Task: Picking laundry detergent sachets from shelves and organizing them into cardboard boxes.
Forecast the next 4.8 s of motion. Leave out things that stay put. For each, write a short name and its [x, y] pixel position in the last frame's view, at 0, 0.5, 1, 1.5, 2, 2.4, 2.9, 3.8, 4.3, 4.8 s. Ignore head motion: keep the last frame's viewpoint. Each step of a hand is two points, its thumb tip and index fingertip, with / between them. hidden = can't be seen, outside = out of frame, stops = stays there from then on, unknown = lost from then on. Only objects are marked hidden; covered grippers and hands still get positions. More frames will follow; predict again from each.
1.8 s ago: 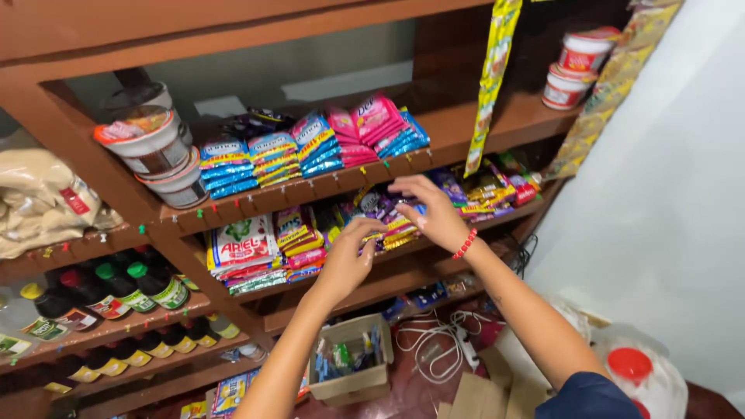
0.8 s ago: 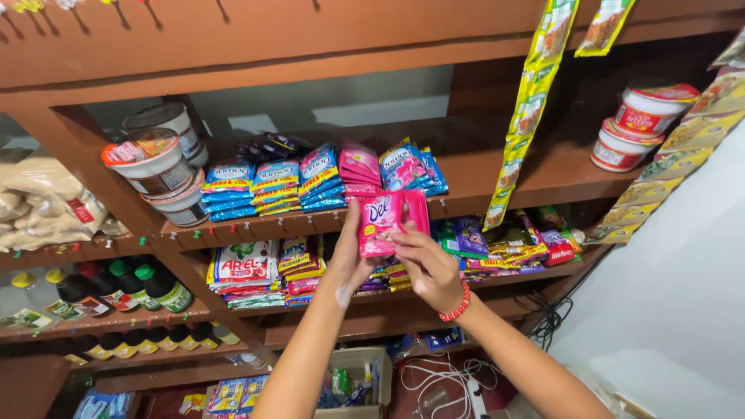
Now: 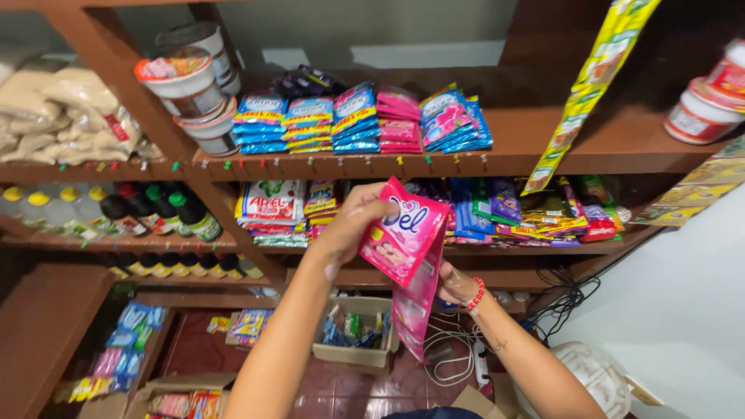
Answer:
pink Del sachet strip: [407, 250] [320, 281] [235, 323] outside outside outside outside outside outside outside
left hand: [397, 209]/[405, 206] [284, 273]/[290, 262] [217, 331]/[222, 331] [97, 417]/[120, 405] outside outside outside outside outside outside
right hand: [450, 269]/[403, 248] [382, 241]/[367, 246] [247, 260]/[251, 246] [35, 409]/[46, 395] outside outside outside outside outside outside

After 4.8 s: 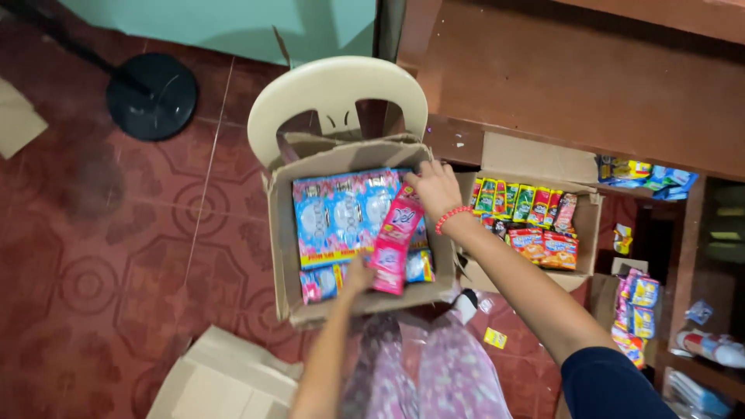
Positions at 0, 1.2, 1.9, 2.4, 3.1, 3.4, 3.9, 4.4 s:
pink Del sachet strip: [396, 239] [402, 197] [407, 200] [411, 204] [434, 242] hidden hidden hidden
left hand: [374, 269]/[370, 253] [415, 284]/[421, 267] [403, 292]/[403, 278] [396, 288]/[398, 275] [518, 273]/[516, 282] [723, 407]/[731, 410] outside outside
right hand: [416, 186]/[408, 178] [393, 179]/[387, 157] [416, 254]/[406, 226] [425, 259]/[413, 232] [526, 302]/[522, 283] outside outside outside

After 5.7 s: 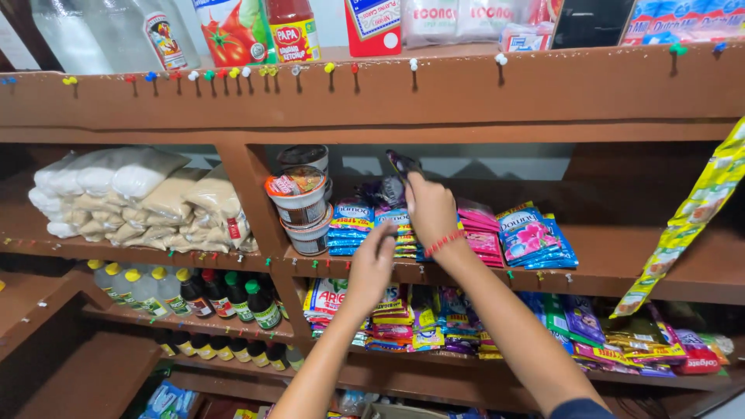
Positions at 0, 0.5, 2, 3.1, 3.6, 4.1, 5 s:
purple Downy sachet strip: [390, 184] [386, 261] outside outside outside outside outside
left hand: [394, 244]/[393, 226] [380, 261]/[382, 235] outside outside outside outside outside
right hand: [407, 186]/[411, 184] [424, 296]/[424, 283] outside outside outside outside outside

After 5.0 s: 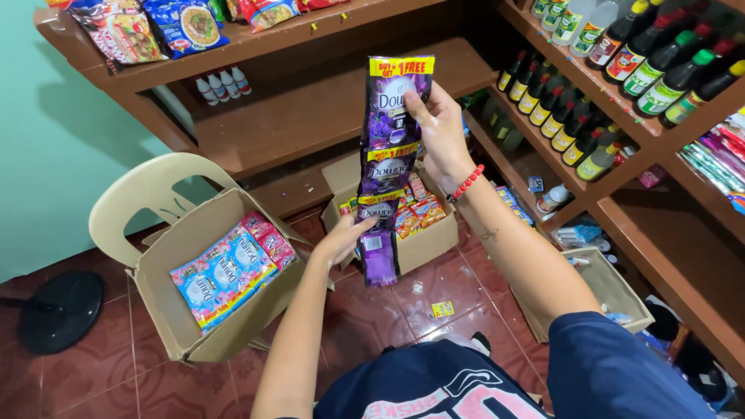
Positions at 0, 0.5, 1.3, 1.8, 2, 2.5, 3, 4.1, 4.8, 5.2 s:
purple Downy sachet strip: [389, 169] [388, 161] [384, 163] [339, 211] [301, 214] [204, 235] [190, 269] [208, 281] [226, 286] [222, 288]
left hand: [377, 220]/[382, 213] [359, 226]/[360, 204] [354, 225]/[350, 222] [311, 280]/[305, 273] [274, 291]/[265, 285] [184, 318]/[191, 300] [215, 337]/[221, 323] [227, 351]/[229, 350] [235, 355]/[242, 345] [237, 354]/[238, 351]
right hand: [406, 92]/[400, 83] [409, 103]/[403, 94] [423, 124]/[420, 114] [390, 188]/[385, 184] [364, 197]/[361, 200] [287, 224]/[285, 218] [279, 256]/[268, 255] [289, 279]/[278, 274] [305, 300]/[306, 290] [305, 301]/[306, 295]

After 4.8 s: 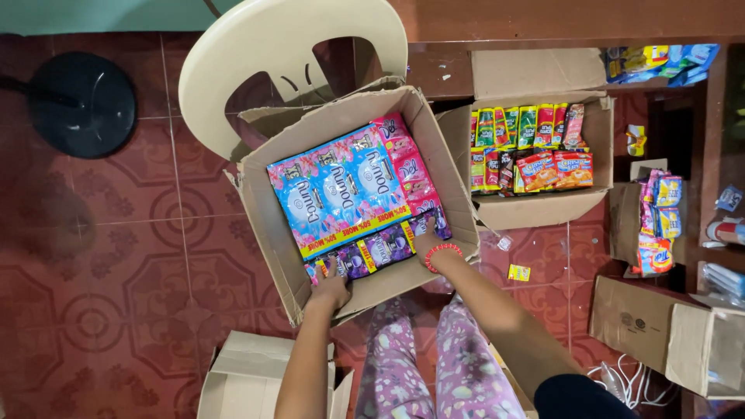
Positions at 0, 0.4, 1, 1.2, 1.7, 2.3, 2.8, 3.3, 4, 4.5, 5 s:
purple Downy sachet strip: [378, 248] [378, 253] [408, 280] stops
left hand: [347, 291]/[349, 276] [352, 295]/[348, 285] [369, 263]/[373, 250] [415, 254]/[424, 238] [706, 354]/[724, 343] outside outside outside outside outside outside
right hand: [424, 250]/[422, 233] [427, 255]/[424, 243] [433, 241]/[429, 236] [471, 255]/[465, 248] outside outside outside outside unknown

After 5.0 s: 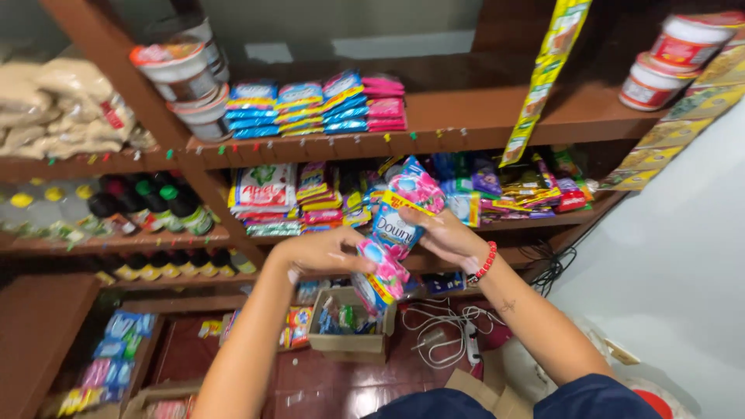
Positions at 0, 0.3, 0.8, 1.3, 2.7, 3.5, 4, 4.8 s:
blue and pink Downy sachet strip: [399, 230] [321, 274] outside outside outside outside outside outside
left hand: [373, 270]/[381, 271] [280, 324]/[291, 318] outside outside outside outside outside outside
right hand: [405, 205]/[391, 192] [335, 240]/[311, 233] outside outside outside outside outside outside

